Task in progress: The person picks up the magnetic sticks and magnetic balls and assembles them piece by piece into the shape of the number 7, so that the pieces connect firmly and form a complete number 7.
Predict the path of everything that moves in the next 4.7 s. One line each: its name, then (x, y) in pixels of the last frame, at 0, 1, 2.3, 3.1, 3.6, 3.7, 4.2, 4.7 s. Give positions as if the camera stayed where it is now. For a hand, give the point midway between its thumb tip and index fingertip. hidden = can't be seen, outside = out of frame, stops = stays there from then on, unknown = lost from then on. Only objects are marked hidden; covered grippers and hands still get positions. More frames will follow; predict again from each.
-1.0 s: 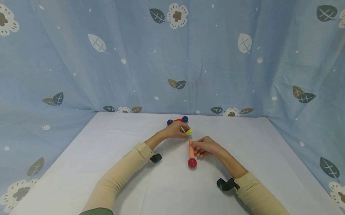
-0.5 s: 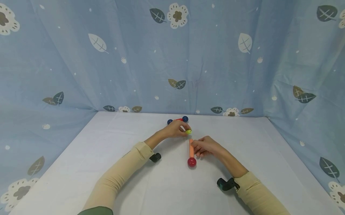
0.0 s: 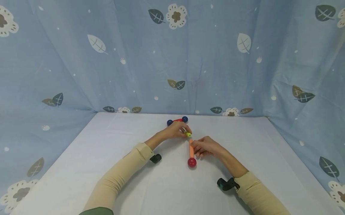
left hand: (188, 136) (189, 138) (186, 128) (172, 121) (172, 123) stops
right hand: (191, 149) (191, 149) (191, 149) (191, 148) (191, 147) (191, 147) (192, 143) (193, 142)

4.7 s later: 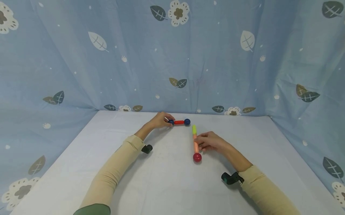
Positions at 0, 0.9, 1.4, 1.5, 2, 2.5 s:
orange magnetic stick with red ball: (197, 149) (195, 148) (191, 147) stops

